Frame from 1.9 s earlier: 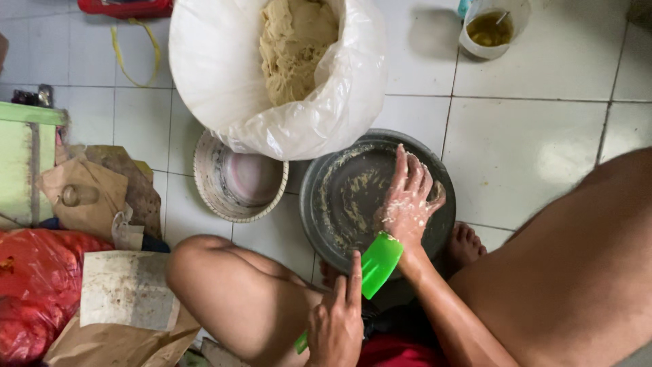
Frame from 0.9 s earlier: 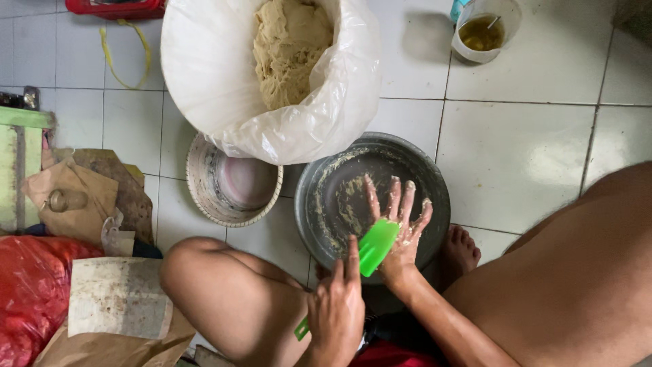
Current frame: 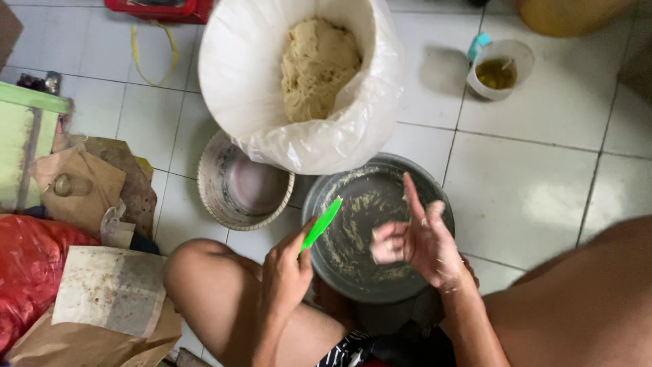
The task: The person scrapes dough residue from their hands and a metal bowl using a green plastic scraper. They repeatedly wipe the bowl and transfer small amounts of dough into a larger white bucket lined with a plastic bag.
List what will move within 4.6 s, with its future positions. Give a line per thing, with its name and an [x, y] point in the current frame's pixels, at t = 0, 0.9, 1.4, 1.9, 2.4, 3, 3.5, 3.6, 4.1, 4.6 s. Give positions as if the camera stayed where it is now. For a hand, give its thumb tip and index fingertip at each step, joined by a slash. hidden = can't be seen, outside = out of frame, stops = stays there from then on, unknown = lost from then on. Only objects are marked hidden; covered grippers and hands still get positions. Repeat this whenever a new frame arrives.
green plastic scraper: [319, 226] [347, 245] [351, 247] [356, 245] [356, 238] [357, 245] [352, 236] [355, 240] [348, 237] [348, 238]
left hand: [305, 243]/[313, 212] [305, 247]/[345, 224] [315, 241]/[350, 219] [318, 252]/[349, 217] [324, 252]/[348, 214] [327, 258]/[349, 222] [326, 257]/[343, 218] [328, 259]/[345, 221] [324, 256]/[342, 218] [331, 254]/[346, 224]
right hand: [441, 201]/[407, 177] [450, 224]/[386, 186] [432, 241]/[375, 198] [446, 230]/[385, 192] [450, 228]/[387, 191] [444, 228]/[382, 188] [429, 238]/[377, 191] [429, 229]/[381, 184] [406, 250]/[376, 199] [437, 221]/[369, 199]

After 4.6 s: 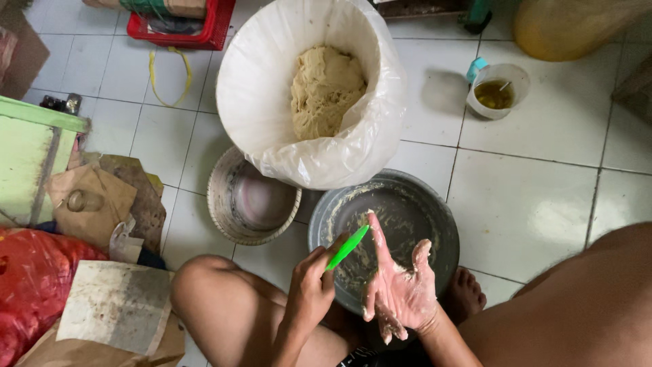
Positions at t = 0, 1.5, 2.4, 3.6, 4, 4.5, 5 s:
green plastic scraper: [345, 250] [347, 237] [345, 248] [350, 211] [374, 265] [399, 277] [397, 274]
left hand: [329, 266]/[343, 235] [326, 255]/[340, 218] [347, 280]/[341, 287] [345, 227]/[339, 216] [355, 278]/[353, 254] [368, 292]/[378, 257] [365, 290]/[378, 250]
right hand: [431, 231]/[365, 211] [422, 246]/[366, 228] [359, 223]/[350, 216] [259, 108]/[257, 79] [485, 129]/[443, 85] [509, 156]/[484, 111] [518, 165]/[492, 119]

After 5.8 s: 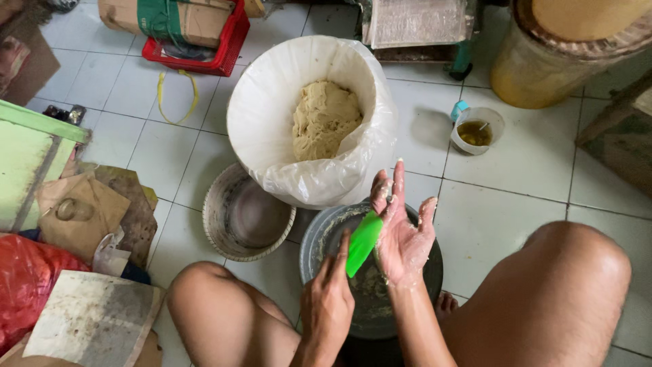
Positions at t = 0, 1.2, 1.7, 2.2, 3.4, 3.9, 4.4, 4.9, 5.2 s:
green plastic scraper: [362, 246] [376, 243] [375, 252] [352, 246] [343, 258] [368, 257] [348, 258] [368, 261] [379, 257]
left hand: [340, 273]/[343, 232] [349, 277]/[355, 227] [355, 281]/[356, 238] [342, 277]/[340, 252] [347, 288]/[357, 268] [360, 269]/[360, 249] [348, 269]/[343, 246] [345, 292]/[345, 251] [341, 271]/[359, 236]
right hand: [445, 197]/[408, 163] [443, 239]/[445, 168] [408, 246]/[425, 191] [379, 252]/[405, 210] [342, 171]/[336, 161] [334, 124]/[328, 124] [292, 137]/[279, 122] [389, 227]/[378, 201] [395, 257]/[384, 236]

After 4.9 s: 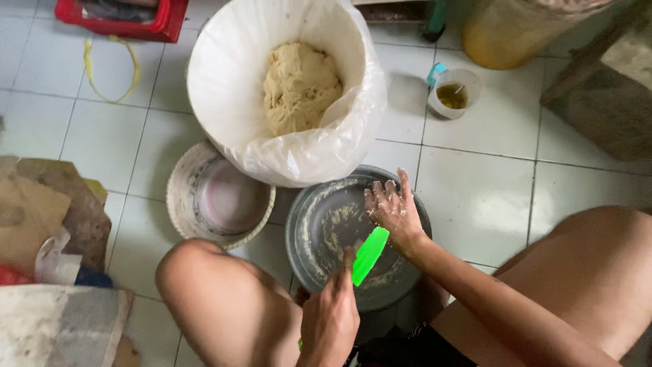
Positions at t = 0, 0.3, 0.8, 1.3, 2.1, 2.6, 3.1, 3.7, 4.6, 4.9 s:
green plastic scraper: [368, 256] [380, 251] [355, 247] [362, 265] [358, 260] [342, 246] [373, 257] [384, 262] [377, 230] [381, 215]
left hand: [345, 290]/[342, 246] [339, 270]/[357, 230] [319, 251]/[350, 218] [336, 248]/[377, 242] [338, 242]/[374, 233] [297, 235]/[347, 220] [332, 240]/[378, 233] [348, 253]/[388, 243] [394, 252]/[398, 245] [356, 251]/[354, 248]
right hand: [383, 214]/[371, 187] [391, 244]/[377, 223] [380, 269]/[375, 264] [372, 299]/[374, 297] [354, 289]/[333, 272] [381, 257]/[357, 250] [361, 267]/[336, 240] [355, 257]/[337, 210] [375, 243]/[380, 224] [389, 221]/[390, 205]

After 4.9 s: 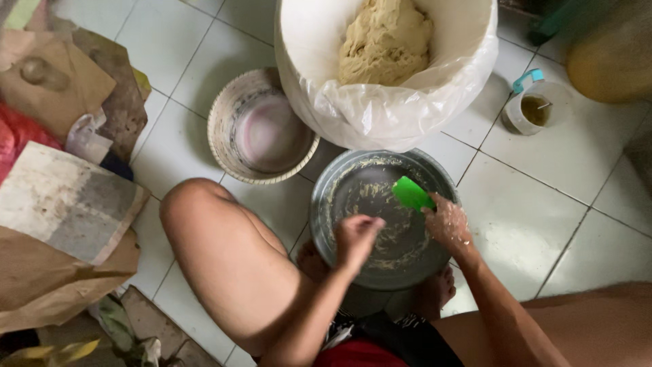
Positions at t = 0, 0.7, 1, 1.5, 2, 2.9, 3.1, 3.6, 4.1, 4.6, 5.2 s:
green plastic scraper: [416, 197] [422, 191] [439, 202] [449, 243] [447, 248] [427, 255] [412, 258] [401, 264] [429, 261] [396, 273] [379, 279]
gray metal mixing bowl: [384, 218] [384, 216] [394, 218] [404, 230] [410, 236] [415, 233] [416, 231] [414, 229] [417, 223] [411, 231] [407, 240]
left hand: [381, 223]/[378, 219] [317, 208]/[306, 197] [331, 210]/[325, 201] [363, 195]/[360, 178] [383, 192]/[378, 185] [387, 193]/[385, 184] [384, 192]/[382, 192] [378, 184]/[374, 187] [379, 180]/[379, 181] [365, 181]/[367, 178] [354, 190]/[356, 189]
right hand: [422, 205]/[429, 191] [435, 207]/[428, 191] [453, 214]/[442, 202] [454, 241]/[453, 245] [458, 249]/[454, 246] [441, 255]/[431, 252] [423, 259]/[409, 259] [411, 262]/[397, 262] [436, 260]/[428, 261] [413, 271]/[393, 272] [395, 277]/[374, 274]

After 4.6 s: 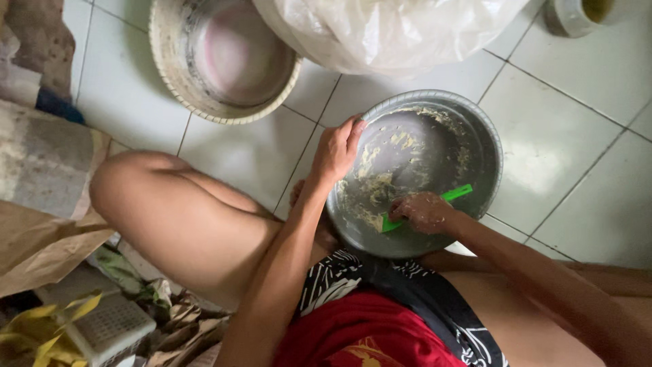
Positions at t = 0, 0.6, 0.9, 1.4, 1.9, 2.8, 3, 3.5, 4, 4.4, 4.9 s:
green plastic scraper: [395, 219] [375, 225] [362, 218] [345, 196] [348, 168] [350, 175] [363, 201] [344, 181] [351, 148] [350, 155] [346, 170]
gray metal mixing bowl: [414, 173] [406, 180] [408, 181] [409, 181] [409, 181] [408, 184] [405, 181] [407, 179] [413, 160] [411, 156] [405, 154]
left hand: [362, 122]/[364, 115] [347, 131]/[348, 127] [348, 130]/[349, 126] [348, 129]/[349, 128] [345, 129]/[344, 136] [341, 130]/[340, 137] [336, 128]/[337, 135] [339, 129]/[340, 135] [325, 139]/[326, 139] [326, 127]/[319, 120] [338, 106]/[334, 99]
right hand: [414, 217]/[391, 218] [393, 223]/[370, 219] [376, 218]/[352, 213] [364, 207]/[343, 193] [356, 182]/[346, 165] [361, 187]/[350, 169] [373, 202]/[354, 195] [363, 198]/[344, 177] [364, 162]/[354, 141] [363, 172]/[349, 151] [365, 181]/[345, 165]

